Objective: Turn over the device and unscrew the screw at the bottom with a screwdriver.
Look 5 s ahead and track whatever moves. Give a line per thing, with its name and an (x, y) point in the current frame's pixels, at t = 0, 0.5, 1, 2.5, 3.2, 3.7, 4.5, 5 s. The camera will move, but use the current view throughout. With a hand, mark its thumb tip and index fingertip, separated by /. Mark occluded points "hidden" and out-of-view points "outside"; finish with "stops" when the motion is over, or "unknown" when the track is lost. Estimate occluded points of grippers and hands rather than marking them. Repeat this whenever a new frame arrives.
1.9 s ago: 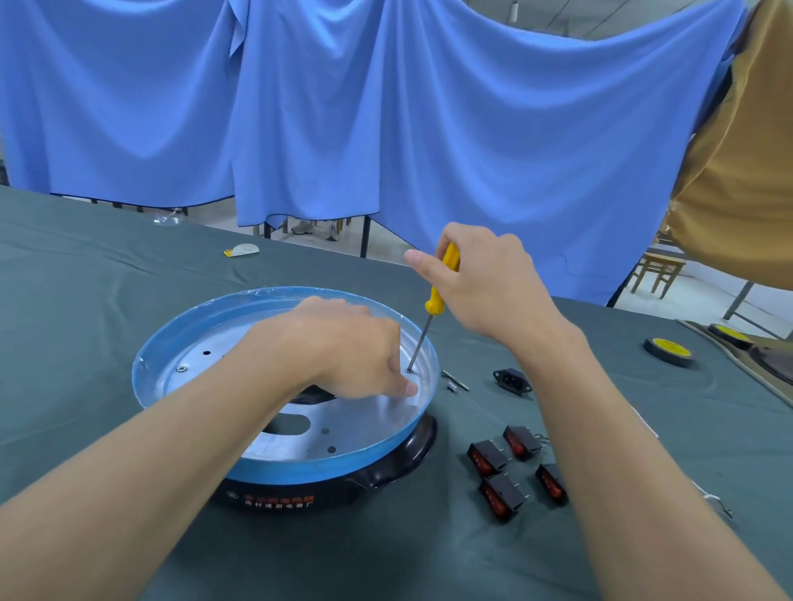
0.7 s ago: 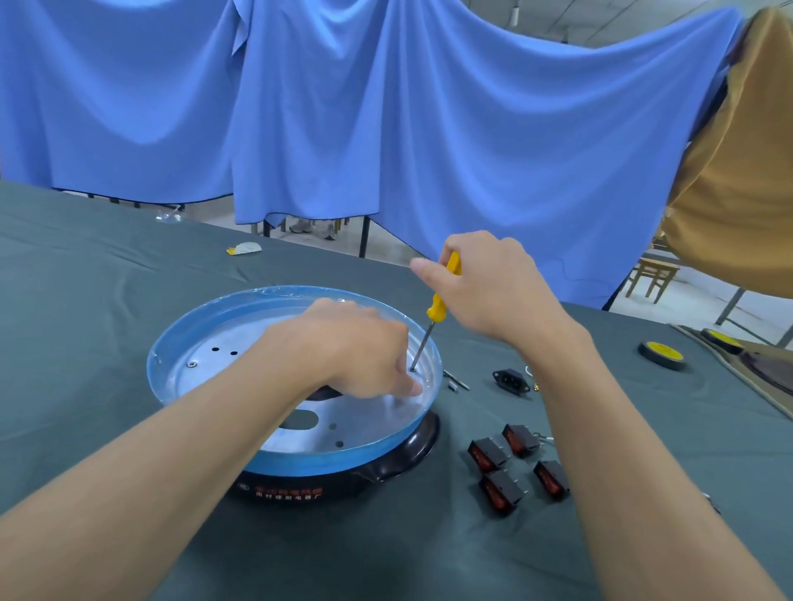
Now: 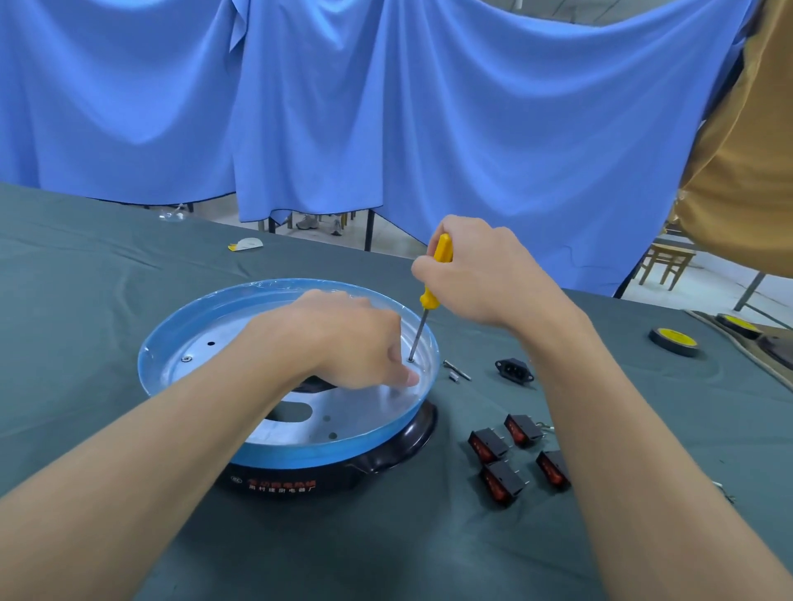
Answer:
right hand: (420, 259)/(436, 264) (412, 248)/(448, 265) (425, 259)/(440, 262) (419, 252)/(449, 265) (415, 256)/(448, 266) (422, 257)/(448, 263) (424, 256)/(455, 269) (431, 261)/(452, 270)

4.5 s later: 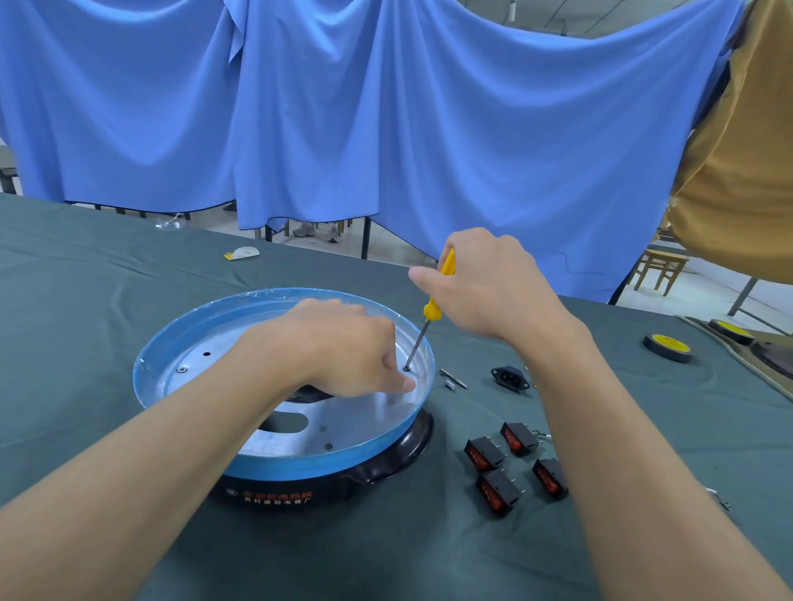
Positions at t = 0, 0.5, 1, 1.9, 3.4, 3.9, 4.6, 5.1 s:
right hand: (419, 266)/(450, 278) (425, 271)/(446, 279) (434, 282)/(441, 277) (419, 273)/(441, 272) (427, 282)/(442, 265) (429, 278)/(429, 253) (414, 263)/(426, 260) (420, 268)/(434, 267)

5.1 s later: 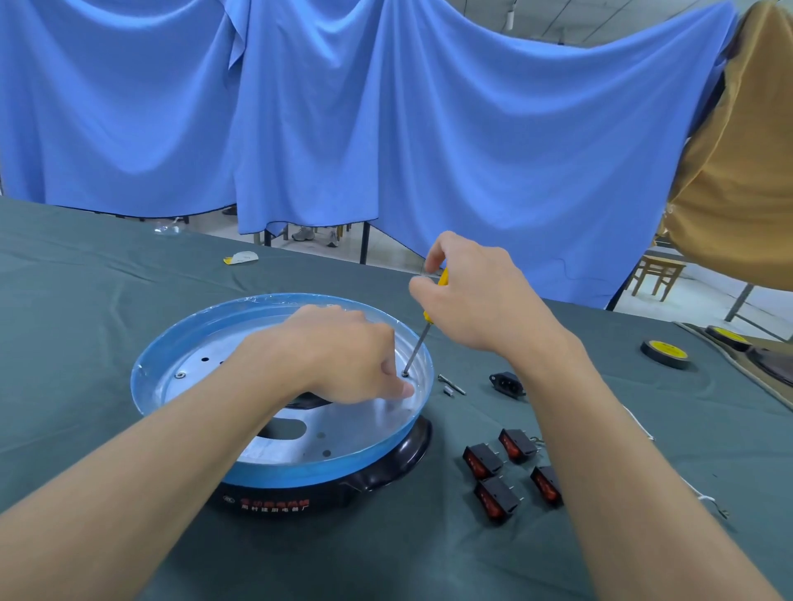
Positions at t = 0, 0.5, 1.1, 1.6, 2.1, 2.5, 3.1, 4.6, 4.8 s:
yellow-handled screwdriver: (429, 315) (423, 315) (450, 281) (478, 279) (482, 278) (481, 280) (477, 281) stops
long metal screw: (404, 374) (404, 375) (406, 372) hidden hidden hidden hidden hidden (422, 370)
left hand: (417, 378)/(368, 394) (416, 379)/(368, 394) (395, 364)/(409, 368) (404, 362)/(403, 374) (402, 359)/(411, 376) (408, 370)/(395, 382) (411, 364)/(397, 367) (412, 353)/(381, 364) (415, 356)/(399, 366)
right hand: (419, 275)/(433, 273) (417, 297)/(425, 286) (448, 258)/(463, 256) (478, 254)/(493, 254) (481, 253)/(495, 254) (481, 253)/(494, 256) (475, 255)/(490, 254) stops

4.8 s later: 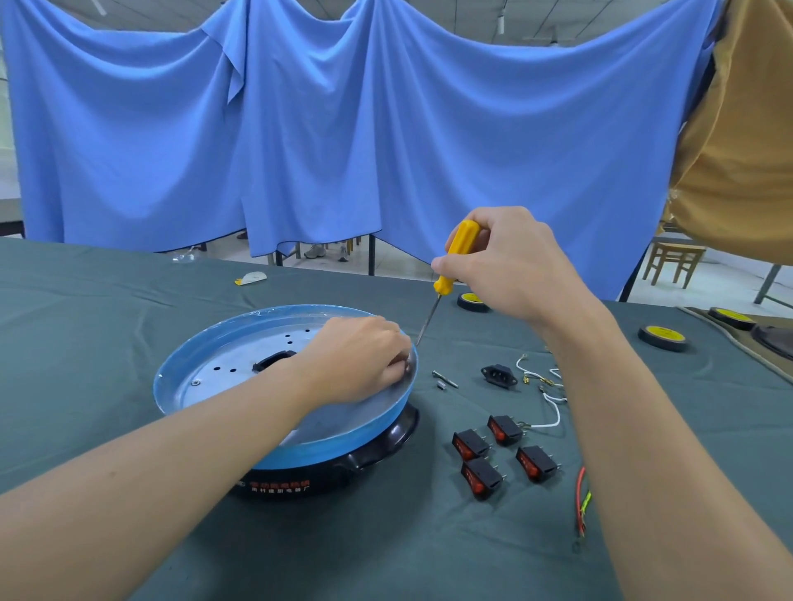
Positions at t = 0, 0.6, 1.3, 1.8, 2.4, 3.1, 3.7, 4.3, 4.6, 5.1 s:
yellow-handled screwdriver: (444, 284) (443, 285) (469, 348) (477, 345) (459, 382) (418, 285) (399, 305) (387, 296) (388, 314) (387, 318)
long metal screw: (408, 366) (397, 353) (400, 310) (438, 334) (430, 366) (420, 403) stops
left hand: (403, 354)/(390, 364) (397, 321)/(387, 330) (390, 288)/(388, 301) (390, 298)/(381, 311) (390, 308)/(378, 319) (387, 344)/(357, 351) (369, 392)/(306, 415) (363, 384)/(299, 414) stops
right hand: (439, 257)/(454, 255) (438, 261)/(453, 256) (403, 325)/(411, 331) (444, 342)/(446, 360) (416, 404)/(433, 390) (399, 256)/(409, 251) (382, 274)/(396, 274) (373, 275)/(372, 242) (364, 295)/(385, 277) (366, 304)/(387, 293)

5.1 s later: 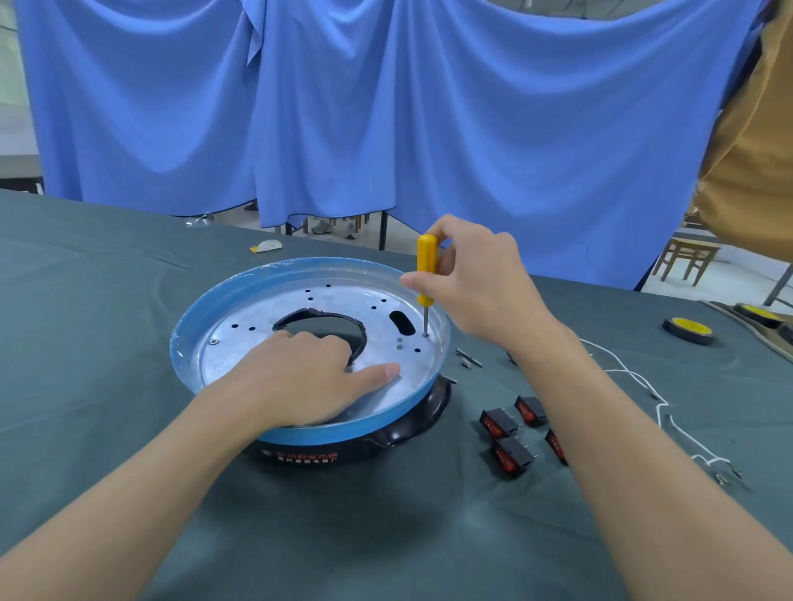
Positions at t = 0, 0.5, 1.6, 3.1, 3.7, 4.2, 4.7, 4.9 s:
yellow-handled screwdriver: (425, 289) (427, 288) (422, 278) (424, 251) (469, 334) (466, 351) stops
round blue and black electric cooker base: (310, 357) (307, 358) (299, 355) (305, 349) (268, 348) (272, 353) stops
long metal screw: (450, 380) (450, 380) (450, 380) (450, 380) (450, 380) (444, 377) (438, 365) (436, 363)
left hand: (399, 359)/(326, 386) (396, 357)/(326, 385) (389, 359)/(323, 384) (382, 349)/(336, 382) (368, 339)/(300, 372) (366, 344)/(309, 368) stops
right hand: (403, 273)/(426, 263) (409, 269)/(417, 247) (398, 259)/(433, 294) (391, 233)/(435, 283) (434, 353)/(441, 343) (446, 371)/(462, 355) (438, 351)/(456, 346) (412, 363)/(451, 353)

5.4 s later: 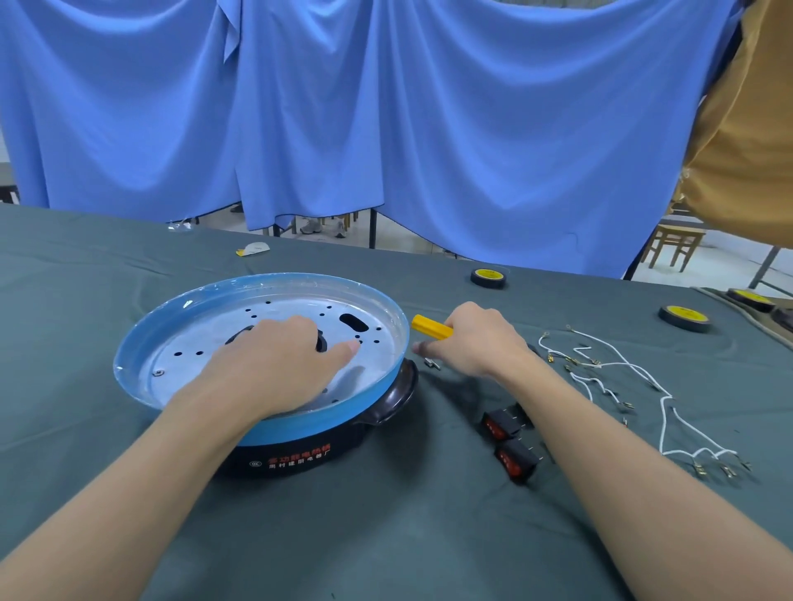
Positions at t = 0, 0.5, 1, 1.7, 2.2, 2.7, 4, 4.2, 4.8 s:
yellow-handled screwdriver: (468, 341) (466, 313) (451, 313) (440, 292) (440, 253) (430, 235) (406, 273) stops
round blue and black electric cooker base: (264, 367) (273, 368) (290, 356) (282, 364) (277, 369) (265, 375) stops
left hand: (352, 333)/(299, 370) (303, 404)/(317, 346) (388, 403)/(352, 352) (407, 377)/(359, 350) (415, 398)/(379, 309) (429, 422)/(361, 372) (434, 364)/(386, 372) (433, 363)/(384, 376) (431, 367)/(389, 364)
right hand: (413, 344)/(458, 347) (431, 273)/(438, 284) (416, 266)/(424, 280) (409, 230)/(419, 255) (417, 201)/(424, 198) (417, 180)/(424, 184) (396, 240)/(403, 207) (402, 246)/(393, 225) (410, 239)/(396, 210)

